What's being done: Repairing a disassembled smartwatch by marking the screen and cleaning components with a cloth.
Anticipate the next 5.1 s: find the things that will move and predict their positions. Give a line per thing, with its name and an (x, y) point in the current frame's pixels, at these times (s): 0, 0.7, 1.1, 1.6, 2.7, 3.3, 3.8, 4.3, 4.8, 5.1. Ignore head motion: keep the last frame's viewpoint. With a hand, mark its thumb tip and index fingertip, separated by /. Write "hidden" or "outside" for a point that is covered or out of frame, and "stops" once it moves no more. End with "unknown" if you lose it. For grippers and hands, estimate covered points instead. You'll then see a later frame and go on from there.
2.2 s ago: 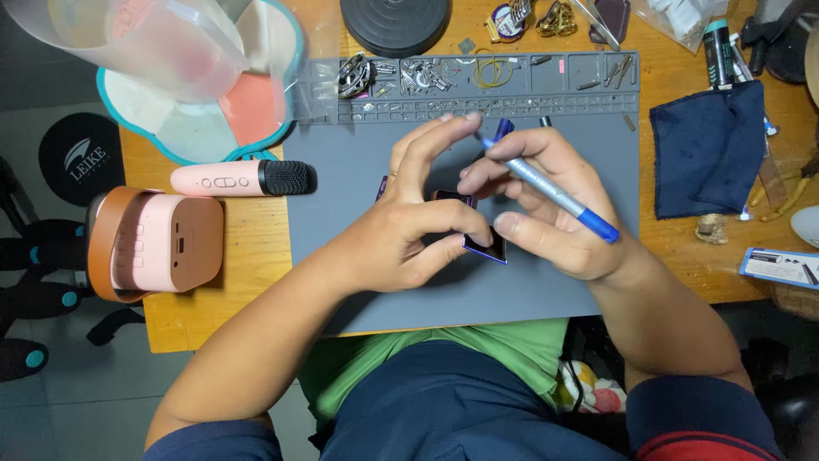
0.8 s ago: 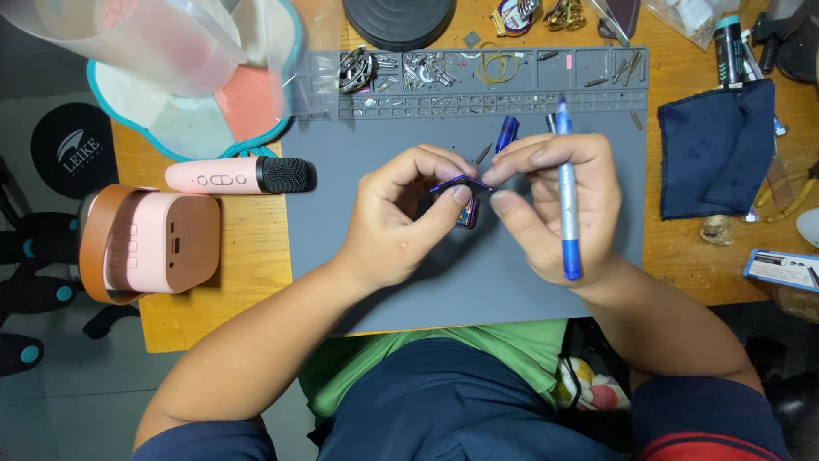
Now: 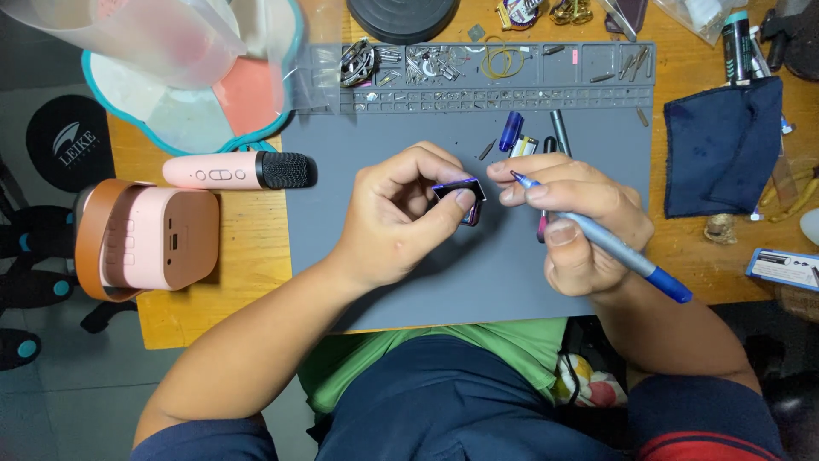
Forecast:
blue and silver marker pen: (604, 238) (597, 239) (602, 234) (591, 244) (592, 245) (584, 246) (589, 247) (596, 252) stops
right hand: (552, 216)/(538, 195) (534, 225)/(539, 193) (538, 216)/(542, 185) (517, 220)/(526, 199) (519, 217)/(527, 199) (510, 220)/(518, 198) (513, 224)/(519, 202) (510, 227)/(518, 209) (515, 227)/(517, 217) (516, 230)/(516, 220)

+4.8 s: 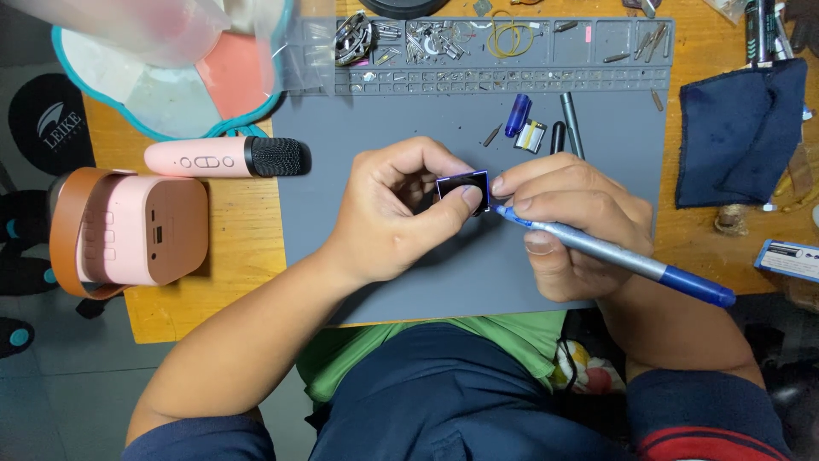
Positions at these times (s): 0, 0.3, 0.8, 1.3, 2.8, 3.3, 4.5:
blue and silver marker pen: (614, 255) (614, 257) (624, 261) (634, 254) (603, 233) (603, 232) (624, 229)
small black smartwatch screen: (463, 192) (462, 192) (456, 174) (444, 149) (466, 177) (466, 177) (454, 152)
left hand: (467, 202)/(465, 191) (465, 201)/(463, 191) (460, 183)/(454, 175) (450, 166)/(444, 144) (469, 187)/(459, 176) (469, 187)/(459, 176) (461, 170)/(465, 145)
right hand: (524, 223)/(526, 212) (524, 226)/(525, 215) (534, 226)/(541, 213) (543, 220)/(558, 201) (527, 203)/(539, 178) (525, 198)/(535, 178) (543, 197)/(558, 168)

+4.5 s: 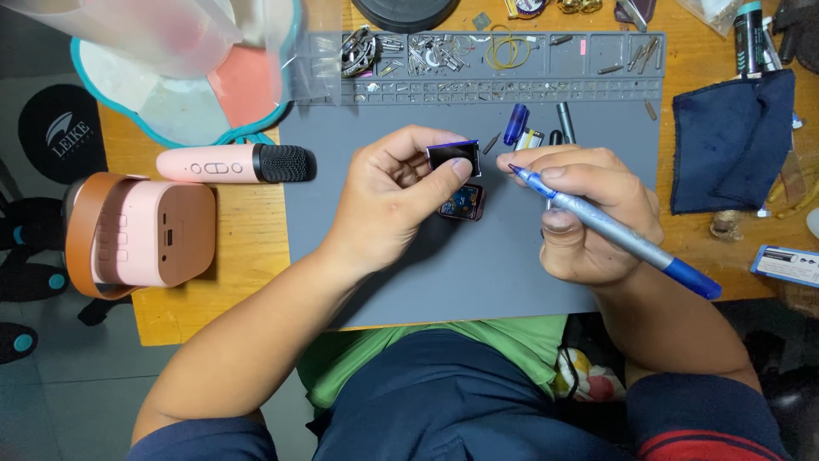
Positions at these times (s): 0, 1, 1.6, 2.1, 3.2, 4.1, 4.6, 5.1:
blue and silver marker pen: (616, 232) (576, 239) (575, 238) (574, 237) (599, 232) (584, 230) (578, 233) (570, 243)
small black smartwatch screen: (454, 159) (459, 176) (464, 180) (461, 181) (453, 164) (464, 175) stops
left hand: (460, 176)/(464, 153) (468, 190)/(467, 176) (470, 194)/(469, 183) (469, 196)/(466, 181) (454, 176)/(448, 156) (459, 185)/(453, 174) (463, 187)/(451, 176) (467, 194)/(456, 183)
right hand: (539, 201)/(553, 174) (510, 201)/(525, 183) (509, 196)/(520, 181) (508, 196)/(519, 181) (527, 195)/(542, 175) (519, 202)/(528, 175) (515, 198)/(525, 175) (507, 203)/(522, 185)

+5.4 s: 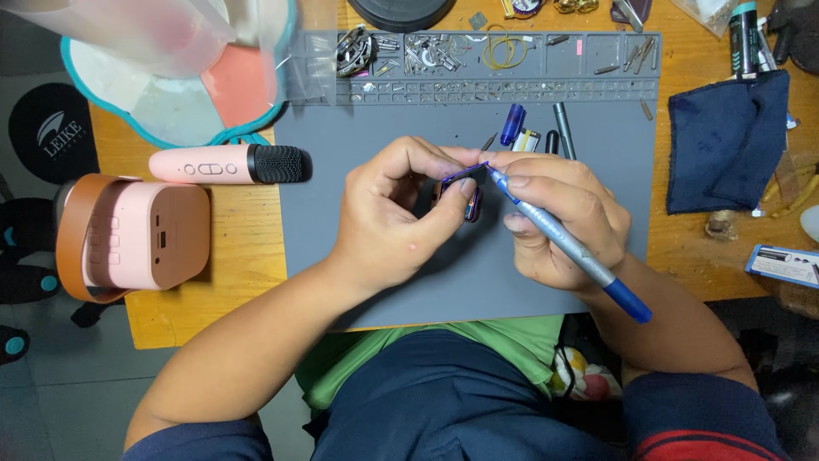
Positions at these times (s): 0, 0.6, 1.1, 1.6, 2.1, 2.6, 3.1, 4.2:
blue and silver marker pen: (571, 245) (573, 244) (588, 236) (589, 232) (575, 228) (572, 231) (574, 233) (583, 237)
left hand: (467, 194)/(456, 187) (468, 196)/(453, 185) (457, 186)/(445, 168) (458, 185)/(451, 154) (460, 192)/(458, 174) stops
right hand: (505, 201)/(519, 183) (513, 194)/(524, 183) (524, 193)/(537, 173) (522, 195)/(537, 171) (513, 198)/(526, 171) (508, 198)/(521, 175) (507, 196)/(520, 177) (510, 202)/(522, 183)

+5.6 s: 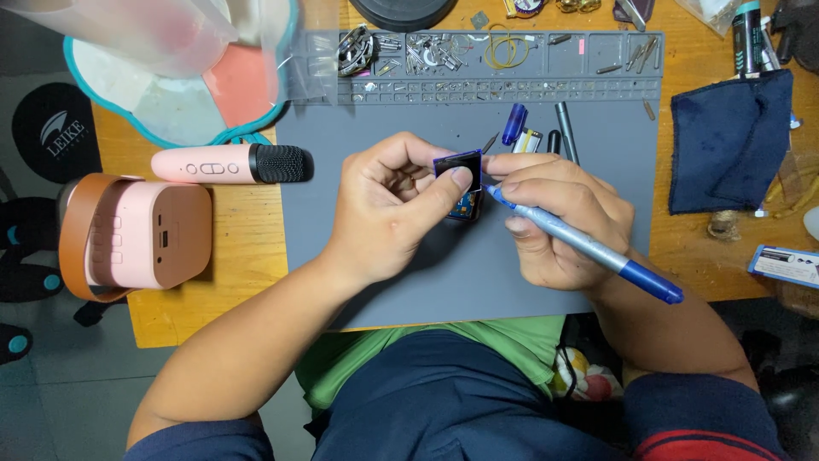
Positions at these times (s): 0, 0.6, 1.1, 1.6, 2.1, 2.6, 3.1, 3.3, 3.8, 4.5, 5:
blue and silver marker pen: (584, 243) (585, 245) (616, 240) (627, 233) (590, 223) (575, 231) (575, 231) (578, 234) stops
small black smartwatch screen: (458, 170) (458, 170) (448, 155) (452, 164) (460, 174) stops
left hand: (461, 185)/(454, 178) (460, 183)/(453, 179) (451, 173)/(446, 158) (453, 178)/(449, 160) (460, 183)/(454, 172) (458, 183)/(448, 176) stops
right hand: (501, 207)/(509, 192) (502, 206)/(508, 196) (535, 211)/(542, 188) (548, 209)/(559, 180) (520, 197)/(535, 169) (509, 198)/(518, 175) (507, 194)/(520, 175) (505, 196)/(518, 177) (506, 196)/(518, 181) (506, 195)/(516, 180) (502, 201)/(514, 184)

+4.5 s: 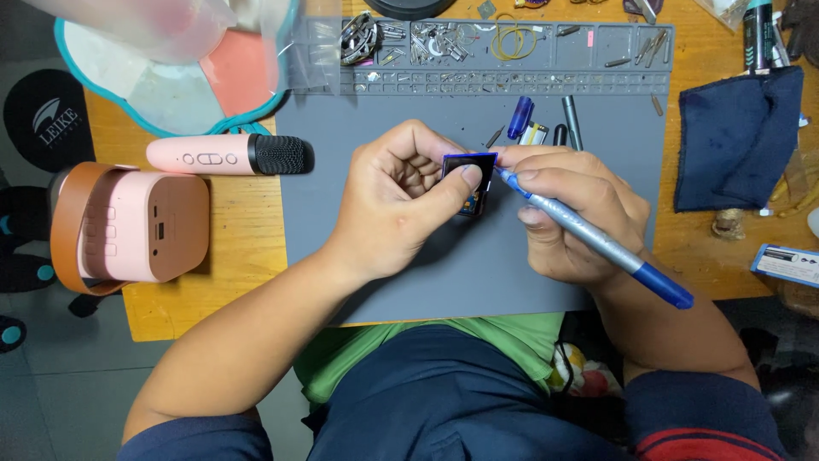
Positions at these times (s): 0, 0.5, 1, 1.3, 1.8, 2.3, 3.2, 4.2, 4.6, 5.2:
blue and silver marker pen: (594, 237) (595, 239) (601, 242) (600, 244) (598, 246) (602, 249) (646, 152) (619, 125) (621, 132) (619, 91)
small black smartwatch screen: (468, 172) (467, 173) (470, 173) (469, 171) (468, 171) (471, 171) (404, 121) (468, 204) (464, 205) (460, 164)
left hand: (469, 182)/(459, 174) (469, 184)/(459, 176) (470, 180)/(459, 175) (470, 180)/(459, 175) (468, 180)/(457, 175) (471, 180)/(460, 175) (403, 125)/(405, 119) (455, 208)/(475, 136) (456, 207)/(490, 144) (442, 174)/(462, 89)
right hand: (517, 195)/(529, 180) (513, 201)/(526, 183) (512, 204)/(520, 189) (508, 206)/(520, 191) (506, 212)/(518, 194) (507, 213)/(518, 198) (595, 131)/(622, 96) (570, 109)/(590, 67) (568, 118)/(592, 76) (560, 116)/(587, 58)

